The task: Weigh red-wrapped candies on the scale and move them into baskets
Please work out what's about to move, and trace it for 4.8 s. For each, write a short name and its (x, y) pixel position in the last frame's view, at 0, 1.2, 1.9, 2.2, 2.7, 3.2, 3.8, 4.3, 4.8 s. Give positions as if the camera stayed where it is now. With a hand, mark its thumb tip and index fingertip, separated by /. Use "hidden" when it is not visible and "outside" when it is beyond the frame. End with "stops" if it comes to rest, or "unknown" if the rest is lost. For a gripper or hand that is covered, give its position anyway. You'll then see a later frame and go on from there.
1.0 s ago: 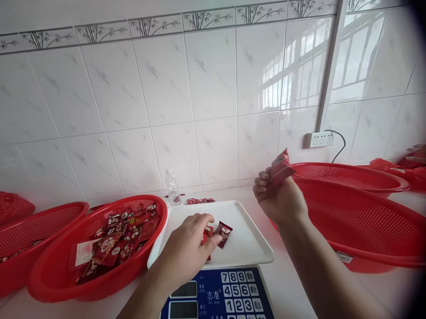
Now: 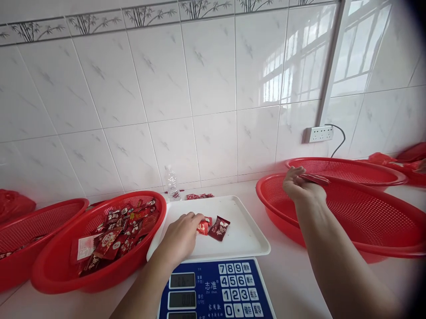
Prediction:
red and white candy packet: (314, 179) (258, 178) hidden hidden hidden hidden hidden hidden hidden
dark red candy packet: (219, 228) (219, 228) (218, 230) (224, 209) hidden hidden hidden hidden hidden
small red candy: (204, 226) (205, 222) (205, 222) (205, 222) (205, 222) (210, 221) (201, 236) (207, 219) (261, 180)
dark red candy with white print: hidden (192, 240) (190, 238) (191, 236) (200, 228) (201, 217) (199, 216) (204, 203) (268, 168)
left hand: (194, 231)/(207, 221) (196, 230)/(196, 217) (191, 242)/(201, 223) (190, 239)/(205, 222) (198, 230)/(211, 217) (202, 219)/(207, 207) (201, 203)/(198, 204) (200, 200)/(198, 198) (202, 203)/(200, 197)
right hand: (295, 162)/(303, 175) (254, 177)/(252, 178) (226, 231)/(205, 225) (227, 210)/(219, 213) (244, 185)/(240, 173) (214, 219)/(210, 228) (206, 232)/(200, 235) (210, 209)/(213, 219) (266, 177)/(267, 183)

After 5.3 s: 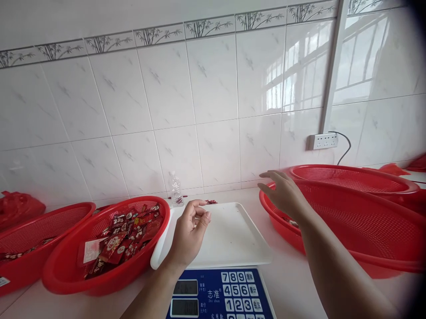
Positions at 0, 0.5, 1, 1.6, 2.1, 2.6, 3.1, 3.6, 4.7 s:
puffy red candy packet: hidden hidden hidden hidden (167, 205) (189, 228) stops
left hand: (210, 213)/(209, 206) (156, 227)/(160, 227) (147, 255)/(153, 227) (156, 232)/(160, 240) (159, 201)/(162, 202) (141, 261)/(146, 250) unknown
right hand: (262, 183)/(261, 178) (247, 187)/(246, 181) (241, 190)/(240, 185) (238, 192)/(237, 187) (237, 193)/(236, 188) (237, 193)/(235, 188) (235, 195)/(232, 191) stops

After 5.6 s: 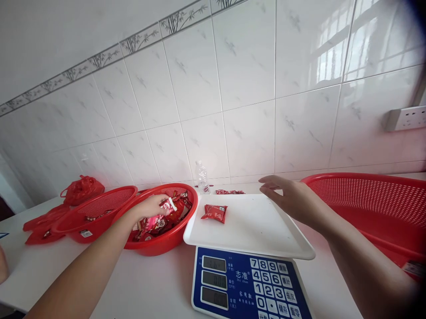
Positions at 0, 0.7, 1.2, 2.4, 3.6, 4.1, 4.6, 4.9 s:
long pink-red candy packet: (152, 222) (228, 213) (243, 199) (244, 223) stops
square dark red patterned packet: (168, 206) (220, 186) (206, 185) (236, 203) hidden hidden hidden hidden
left hand: (171, 214)/(174, 200) (227, 184)/(221, 178) (207, 181)/(206, 178) (243, 205)/(241, 194) unknown
right hand: (263, 187)/(260, 184) (227, 211)/(230, 217) (243, 199)/(251, 205) (240, 199)/(251, 213) (252, 198)/(251, 202) (251, 200)/(248, 203) (248, 203)/(245, 204) (247, 203)/(245, 206)

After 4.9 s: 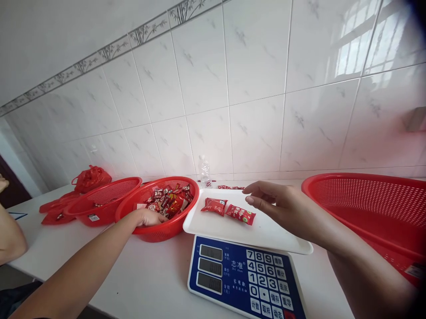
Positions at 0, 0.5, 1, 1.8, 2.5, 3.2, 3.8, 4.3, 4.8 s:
puffy red candy packet: (214, 206) (214, 206) (214, 206) (223, 208) (226, 213) (224, 207) stops
long pink-red candy packet: (240, 214) (240, 214) (240, 214) (244, 212) (242, 217) (241, 208) (240, 204) (239, 202) (238, 199)
small red candy with lettering: hidden hidden hidden (222, 227) (223, 224) (223, 220) (222, 209) (231, 205) (230, 209)
small red candy with lettering: hidden hidden hidden (239, 231) (240, 229) (241, 220) (242, 217) (238, 224) (238, 224)
left hand: (169, 236)/(173, 232) (168, 229)/(174, 227) (171, 192)/(167, 195) (224, 215)/(226, 201) (232, 232)/(236, 210) (231, 227)/(227, 221) (224, 201)/(220, 214) (229, 196)/(230, 208) (225, 196)/(220, 215)
right hand: (246, 195)/(244, 198) (247, 193)/(245, 197) (247, 193)/(244, 195) (243, 218)/(233, 209) (248, 229)/(235, 221) (246, 216)/(244, 221) (244, 218)/(247, 221) (231, 207)/(228, 219) (234, 216)/(239, 234)

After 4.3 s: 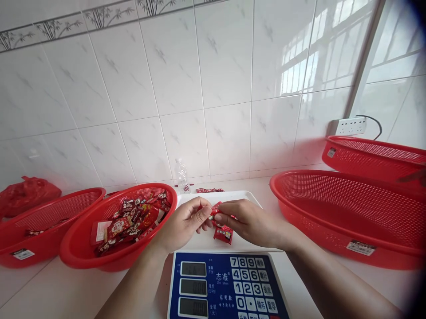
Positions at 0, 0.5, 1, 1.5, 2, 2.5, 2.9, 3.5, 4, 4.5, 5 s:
puffy red candy packet: (205, 213) (205, 212) (205, 211) (199, 211) (209, 213) (219, 207) (215, 218) (219, 225) (221, 225) hidden hidden
long pink-red candy packet: (221, 209) (221, 208) (221, 208) (221, 208) (223, 207) (225, 207) (226, 206) (230, 211) (222, 206) (227, 213) (224, 222)
small red candy with lettering: (214, 215) (215, 222) (206, 229) (206, 232) stops
left hand: (210, 205)/(212, 217) (207, 205)/(202, 227) (208, 211)/(194, 224) (214, 227)/(217, 221) (219, 216)/(217, 211) (217, 209)/(217, 213) (216, 214)/(216, 213) (220, 228)/(223, 217) (216, 206)/(218, 207) (222, 216)/(227, 222) (212, 212)/(210, 237)
right hand: (213, 217)/(211, 231) (219, 230)/(224, 248) (223, 215)/(226, 224) (224, 224)/(230, 230) (220, 211)/(221, 213) (219, 210)/(228, 218) (230, 204)/(225, 200) (234, 218)/(229, 218) (230, 193)/(220, 194) (223, 227)/(231, 230) (230, 236)/(247, 247)

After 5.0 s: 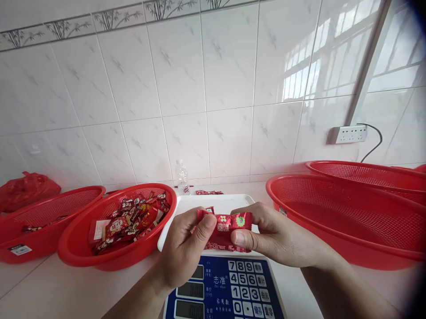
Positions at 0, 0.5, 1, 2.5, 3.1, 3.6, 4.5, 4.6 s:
long pink-red candy packet: (225, 223) (218, 220) (222, 233) (218, 227) (219, 227) (215, 218) (231, 215) (228, 218)
left hand: (213, 214)/(210, 239) (198, 203)/(203, 228) (197, 215)/(206, 238) (222, 235)/(224, 221) (219, 233)/(220, 228) (212, 226)/(211, 206) (227, 230)/(221, 195) (227, 226)/(231, 207)
right hand: (230, 238)/(246, 249) (232, 211)/(244, 237) (234, 223)/(247, 249) (232, 231)/(229, 227) (234, 233)/(228, 227) (238, 224)/(227, 219) (238, 200)/(241, 211) (238, 203)/(243, 215)

